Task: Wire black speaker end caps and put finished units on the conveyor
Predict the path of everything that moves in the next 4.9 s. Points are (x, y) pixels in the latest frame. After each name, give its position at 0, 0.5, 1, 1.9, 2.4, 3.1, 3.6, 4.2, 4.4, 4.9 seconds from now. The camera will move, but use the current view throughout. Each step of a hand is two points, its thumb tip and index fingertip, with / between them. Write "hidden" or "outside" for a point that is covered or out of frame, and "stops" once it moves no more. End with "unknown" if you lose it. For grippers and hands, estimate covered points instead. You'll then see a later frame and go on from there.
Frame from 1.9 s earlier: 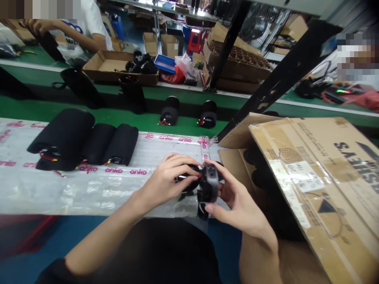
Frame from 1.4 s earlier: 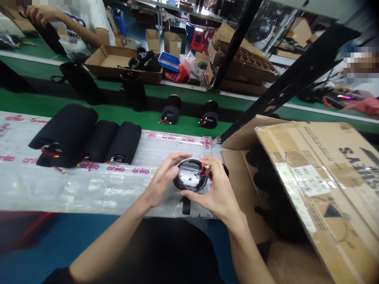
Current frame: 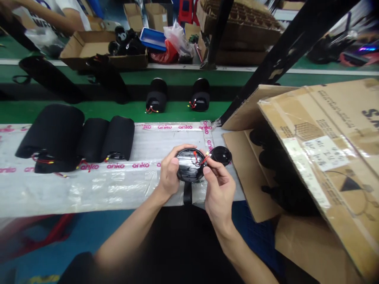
black fabric-covered speaker body: (188, 167) (179, 174) (164, 148) (133, 79) stops
black round end cap with strap: (191, 165) (177, 172) (164, 135) (123, 59) stops
black fabric-covered speaker body: (157, 95) (157, 95) (143, 94) (146, 163) (176, 161) (185, 157) (185, 160) (185, 161) (186, 163) (186, 167)
left hand: (177, 156)/(193, 148) (179, 156)/(194, 151) (158, 92)/(140, 85) (163, 179)/(145, 146) (181, 177)/(165, 143) (187, 169)/(178, 143) (185, 168)/(180, 147) (189, 154)/(196, 145) stops
right hand: (205, 166)/(204, 157) (197, 180)/(204, 156) (172, 157)/(181, 132) (160, 105)/(160, 100) (183, 174)/(186, 143) (191, 166)/(198, 148) (192, 169)/(197, 147) (213, 153)/(207, 150) (203, 145)/(202, 150) (198, 147)/(197, 154)

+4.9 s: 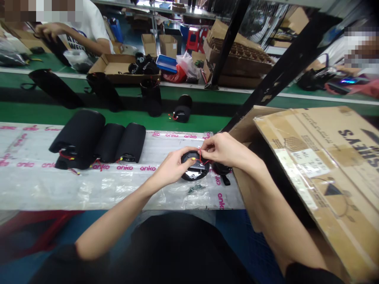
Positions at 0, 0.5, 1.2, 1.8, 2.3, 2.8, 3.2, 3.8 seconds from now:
right hand: (204, 152)/(202, 158) (204, 155)/(204, 158) (208, 158)/(215, 173) (204, 163)/(209, 175) (206, 164)/(209, 181) (218, 170)/(222, 152) (233, 168)/(212, 159) (239, 167)/(230, 148)

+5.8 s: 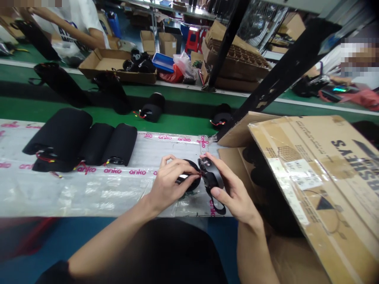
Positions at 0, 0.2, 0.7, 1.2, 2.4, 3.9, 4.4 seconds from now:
black fabric-covered speaker body: (188, 176) (184, 175) (168, 177) (179, 176) (177, 177) (177, 183) (177, 177)
black round end cap with strap: (211, 176) (208, 175) (183, 176) (185, 174) (182, 175) (182, 182) (182, 175)
left hand: (198, 174)/(197, 175) (199, 179)/(199, 175) (172, 165)/(179, 157) (175, 165)/(182, 162) (179, 166)/(194, 161) (175, 175)/(180, 169) (177, 162)/(192, 163)
right hand: (209, 189)/(207, 156) (208, 189)/(205, 154) (189, 190)/(186, 158) (199, 177)/(202, 165) (197, 183)/(199, 176) (197, 193)/(202, 185) (200, 184)/(202, 173)

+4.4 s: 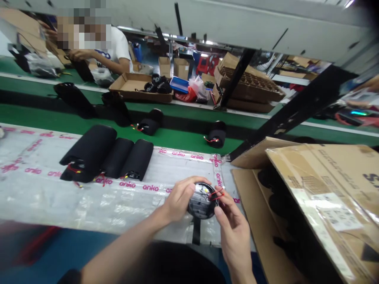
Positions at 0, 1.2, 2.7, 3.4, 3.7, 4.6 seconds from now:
black fabric-covered speaker body: (199, 202) (172, 113) (152, 115) stops
black round end cap with strap: (203, 200) (171, 102) (160, 104) stops
black fabric-covered speaker body: (151, 122) (149, 124) (210, 209) (213, 211) (211, 210) (199, 198)
left hand: (196, 184)/(210, 185) (152, 135)/(151, 86) (207, 194)/(195, 204) (216, 208)/(216, 188) (205, 227)/(223, 192) (204, 192)/(207, 197)
right hand: (218, 209)/(219, 197) (179, 117)/(180, 118) (211, 217)/(217, 193) unknown

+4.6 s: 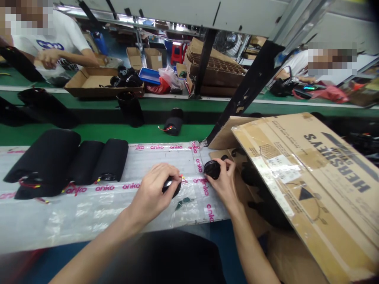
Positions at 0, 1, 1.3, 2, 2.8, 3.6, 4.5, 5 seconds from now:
black fabric-covered speaker body: (171, 185) (172, 185) (171, 182) (170, 183) (167, 184) (161, 186) (164, 187) (170, 186)
black round end cap with strap: (213, 169) (207, 177) (206, 176) (197, 185) (191, 181) (176, 185) (168, 184) (172, 184)
black round end cap with strap: (224, 162) (211, 170) stops
left hand: (177, 178)/(179, 181) (184, 188)/(188, 183) (186, 180)/(187, 180) (186, 178)/(185, 178) (176, 175)/(177, 176) (169, 177)/(171, 175) (156, 179)/(164, 170) (157, 178)/(164, 172)
right hand: (209, 174)/(214, 160) (219, 171)/(205, 163) (213, 187)/(205, 162) (197, 201)/(200, 174) (192, 195)/(194, 169) (174, 203)/(176, 165) (175, 198)/(179, 160) (188, 172)/(185, 167)

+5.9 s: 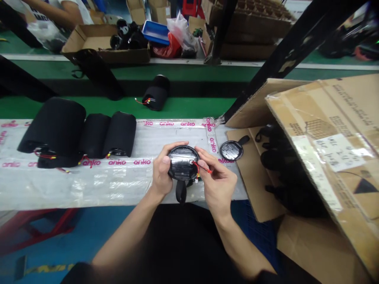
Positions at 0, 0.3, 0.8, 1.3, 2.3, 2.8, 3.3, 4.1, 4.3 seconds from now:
black fabric-covered speaker body: (181, 166) (184, 161) (177, 163) (175, 168) (180, 167) (166, 77) (167, 71) stops
black round end cap with strap: (184, 163) (189, 155) (178, 158) (174, 165) (183, 164) (163, 60) (164, 51) stops
black fabric-covered speaker body: (156, 92) (156, 92) (156, 92) (156, 92) (156, 92) (131, 89) (156, 145) (179, 157) (181, 159)
left hand: (168, 154)/(182, 147) (171, 153)/(189, 146) (167, 148)/(183, 144) (165, 157)/(177, 143) (150, 112)/(155, 98) (141, 92)/(128, 75) (155, 158)/(153, 112) (177, 163)/(169, 141) (178, 165)/(172, 144)
right hand: (197, 160)/(197, 154) (197, 159)/(197, 153) (195, 159)/(197, 147) (197, 160)/(194, 147) (186, 180)/(190, 160) (163, 98)/(176, 83) unknown

